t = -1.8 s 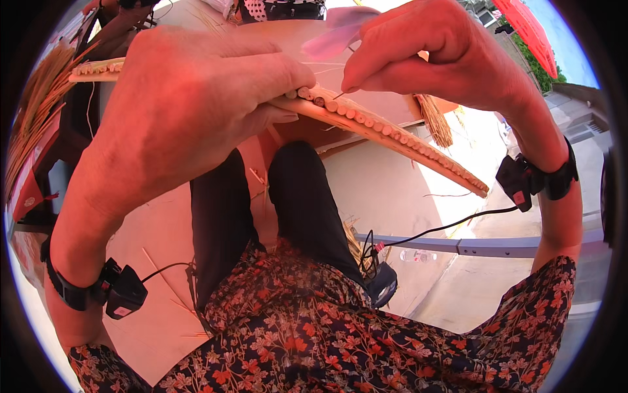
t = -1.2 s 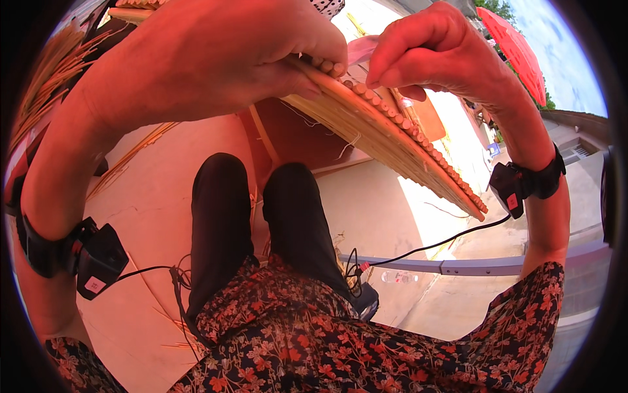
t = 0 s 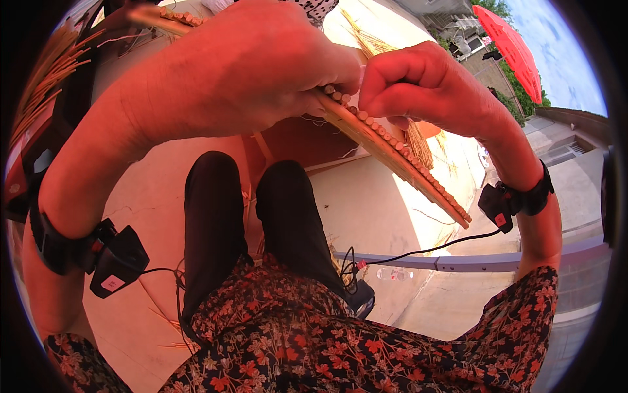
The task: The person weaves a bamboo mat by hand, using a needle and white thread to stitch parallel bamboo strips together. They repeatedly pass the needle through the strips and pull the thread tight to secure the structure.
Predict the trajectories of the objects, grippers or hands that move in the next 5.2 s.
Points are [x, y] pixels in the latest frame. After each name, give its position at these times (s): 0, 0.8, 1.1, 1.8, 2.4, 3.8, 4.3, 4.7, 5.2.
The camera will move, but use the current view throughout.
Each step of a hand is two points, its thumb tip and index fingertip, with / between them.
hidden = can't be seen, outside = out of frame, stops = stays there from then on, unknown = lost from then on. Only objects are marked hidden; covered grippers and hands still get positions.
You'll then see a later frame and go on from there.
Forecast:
bamboo strip mat: [329, 103] [347, 93] [347, 91] [340, 104] [346, 126] [353, 136] [353, 141] stops
white thread: hidden hidden hidden hidden [313, 147] [313, 191] [300, 217] [310, 212] [299, 218]
left hand: [319, 99]/[341, 83] [332, 87]/[343, 72] [330, 86]/[344, 69] [314, 102]/[332, 86] [311, 179]/[343, 157] [304, 191]/[336, 154] [302, 194]/[335, 159] [302, 195]/[336, 171] [313, 192]/[339, 177]
right hand: [374, 106]/[366, 115] [387, 105]/[369, 66] [385, 106]/[358, 65] [363, 124]/[335, 75] [328, 246]/[320, 245] [366, 218]/[364, 210] [371, 232]/[369, 227] [388, 222]/[381, 210] [355, 226]/[353, 219]

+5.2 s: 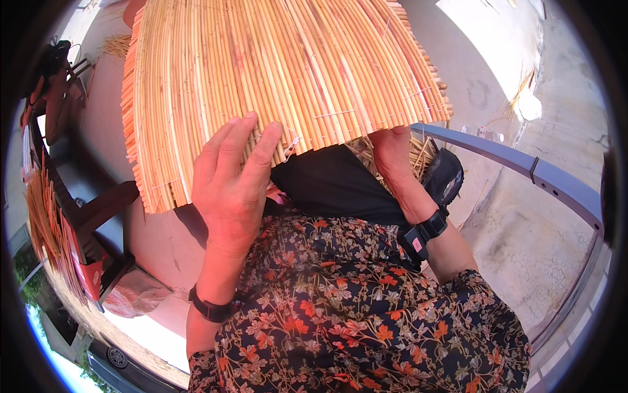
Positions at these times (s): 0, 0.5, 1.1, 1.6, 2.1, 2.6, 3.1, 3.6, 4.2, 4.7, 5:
bamboo strip mat: [273, 59] [257, 60] [264, 23] outside hidden hidden outside [327, 6] [320, 10] [311, 15] [307, 16]
sewing needle: hidden hidden [362, 138] [289, 144] hidden hidden [294, 47] [335, 131] hidden hidden hidden
white thread: [291, 145] [296, 146] [307, 148] [245, 231] outside [147, 7] [262, 167] [321, 171] [325, 168] [325, 166] [315, 171]
left hand: [256, 157]/[272, 125] [262, 157]/[278, 126] [239, 134]/[251, 92] [137, 104]/[131, 32] unknown
right hand: [369, 118]/[366, 106] [369, 134]/[371, 134] [370, 141]/[365, 139] [316, 160]/[302, 153] unknown

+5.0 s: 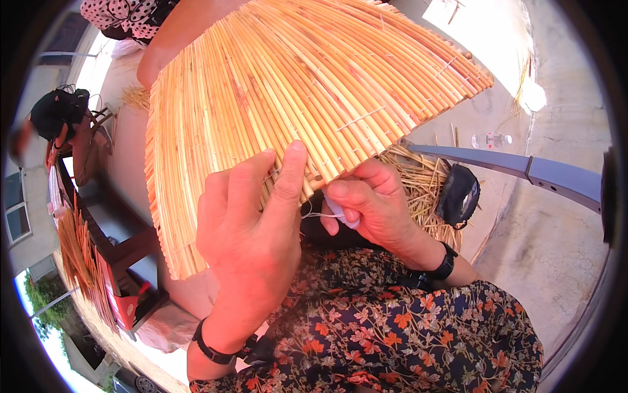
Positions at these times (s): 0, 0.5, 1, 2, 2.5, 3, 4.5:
bamboo strip mat: [286, 86] [282, 95] [277, 108] [236, 140] [230, 140] [233, 137] [229, 162]
sewing needle: hidden hidden hidden [278, 199] [219, 162] hidden [278, 197]
white thread: [314, 213] [315, 216] [310, 214] [268, 209] [247, 206] hidden [236, 193]
left hand: [282, 199]/[295, 148] [286, 205]/[295, 159] [285, 209]/[294, 166] [260, 208]/[268, 181] [259, 211]/[269, 184] [258, 209]/[268, 181] [253, 213]/[251, 187]
right hand: [332, 182]/[318, 184] [330, 187]/[319, 181] [348, 174]/[327, 187] [283, 197]/[288, 189] [225, 167]/[233, 172] outside [289, 196]/[298, 192]

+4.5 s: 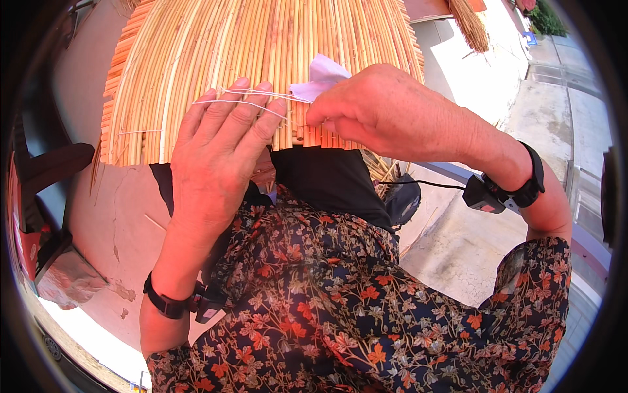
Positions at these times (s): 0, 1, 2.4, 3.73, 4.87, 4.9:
bamboo strip mat: [263, 57] [260, 58] [281, 42] [260, 66] [251, 74] [250, 71]
sewing needle: [309, 124] hidden hidden [299, 163] hidden hidden
white thread: [250, 98] [248, 102] [245, 121] [215, 163] stops
left hand: [256, 135]/[275, 99] [254, 140]/[273, 106] [279, 157]/[292, 121] [239, 171]/[253, 145] [248, 179]/[260, 150] [249, 178]/[261, 150]
right hand: [330, 127]/[336, 127] [302, 117]/[302, 108] [350, 115]/[339, 99] [331, 160]/[335, 155] [327, 173]/[319, 161] [328, 173]/[319, 161]

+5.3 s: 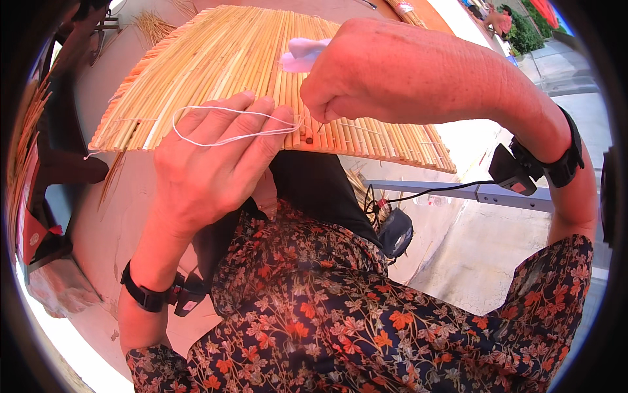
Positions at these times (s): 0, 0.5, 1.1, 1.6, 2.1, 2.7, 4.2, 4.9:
bamboo strip mat: [265, 69] [273, 50] [268, 34] [311, 60] [340, 60] [344, 68] outside outside
sewing needle: [321, 126] [342, 107] hidden hidden hidden hidden outside outside
white thread: [231, 125] [290, 161] [303, 78] [294, 105] [307, 108] [306, 137] outside outside
left hand: [259, 144]/[278, 113] [277, 122]/[297, 86] [277, 119]/[291, 68] [277, 130]/[290, 106] [296, 123]/[313, 98] [292, 125]/[313, 108] outside unknown
right hand: [332, 112]/[336, 106] [354, 91]/[354, 86] [331, 89]/[331, 74] [339, 190]/[336, 174] [331, 151]/[327, 128] [386, 141]/[364, 127] outside outside

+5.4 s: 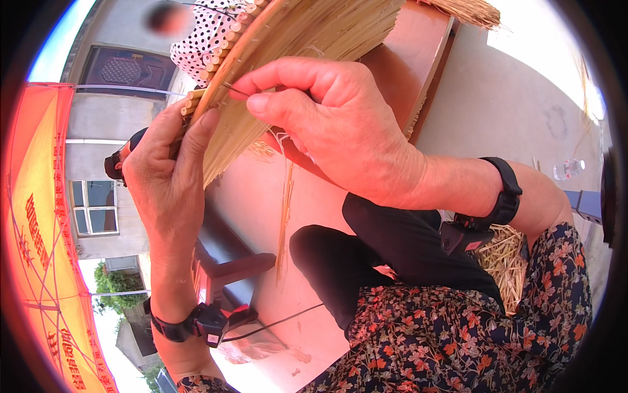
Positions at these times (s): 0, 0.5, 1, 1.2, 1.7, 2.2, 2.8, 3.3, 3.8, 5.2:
bamboo strip mat: [289, 44] [288, 46] [292, 49] [293, 50] [326, 91] [370, 172] [369, 186] [370, 195] [368, 199] [359, 194]
sewing needle: [237, 91] [241, 94] [243, 99] [247, 100] [298, 153] hidden hidden hidden hidden hidden
white thread: [278, 140] [280, 140] [282, 145] [285, 149] [341, 200] [375, 253] [385, 263] [392, 272] hidden hidden
left hand: [207, 112]/[203, 97] [209, 113]/[206, 100] [213, 116]/[208, 102] [216, 117]/[209, 103] [268, 169]/[260, 143] [344, 251]/[352, 218] [350, 259]/[359, 235] [358, 279]/[368, 258] [355, 281]/[364, 261] [356, 278]/[361, 257]
right hand: [257, 100]/[241, 105] [261, 105]/[248, 113] [261, 107]/[249, 114] [264, 109]/[253, 119] [305, 153]/[296, 162] [391, 240]/[381, 240] [396, 266]/[390, 262] [399, 268]/[395, 269] [393, 271]/[398, 279] [411, 271]/[413, 263]

